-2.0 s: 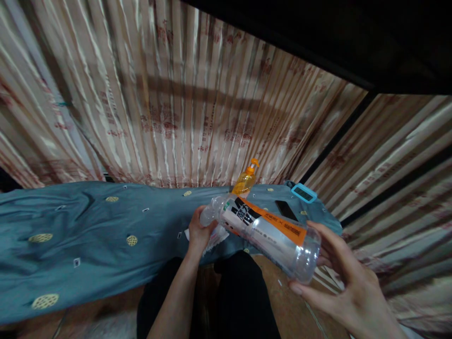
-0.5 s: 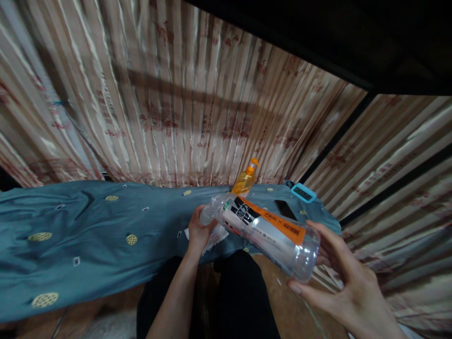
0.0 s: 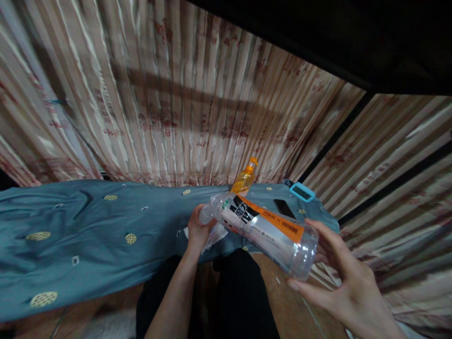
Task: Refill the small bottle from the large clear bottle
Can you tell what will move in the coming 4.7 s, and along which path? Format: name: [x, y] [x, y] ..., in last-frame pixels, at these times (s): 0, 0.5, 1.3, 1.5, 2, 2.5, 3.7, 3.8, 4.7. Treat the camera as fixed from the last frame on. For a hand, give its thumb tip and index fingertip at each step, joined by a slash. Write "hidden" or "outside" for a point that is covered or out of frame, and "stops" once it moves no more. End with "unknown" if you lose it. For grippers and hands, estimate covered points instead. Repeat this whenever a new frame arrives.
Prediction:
right hand: [292, 270]/[305, 222] [291, 269]/[304, 222] [292, 269]/[305, 223] [291, 270]/[305, 223] [291, 269]/[305, 223] [291, 269]/[306, 222] [292, 260]/[305, 214] [293, 260]/[306, 214] [294, 255]/[306, 210]

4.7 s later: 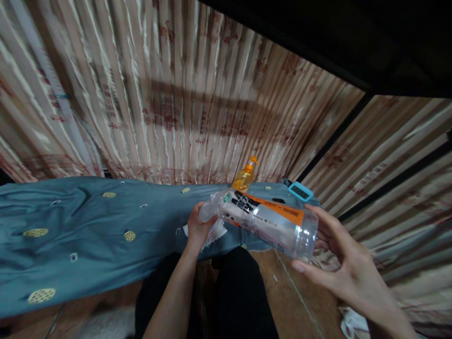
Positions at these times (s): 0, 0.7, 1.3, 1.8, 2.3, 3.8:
large clear bottle with orange label: [266, 222] [266, 222] [267, 222] [265, 221] [263, 220] [263, 214]
right hand: [293, 252]/[305, 208] [292, 252]/[305, 208] [293, 253]/[306, 209] [292, 252]/[304, 206] [293, 250]/[305, 205] [290, 250]/[304, 194]

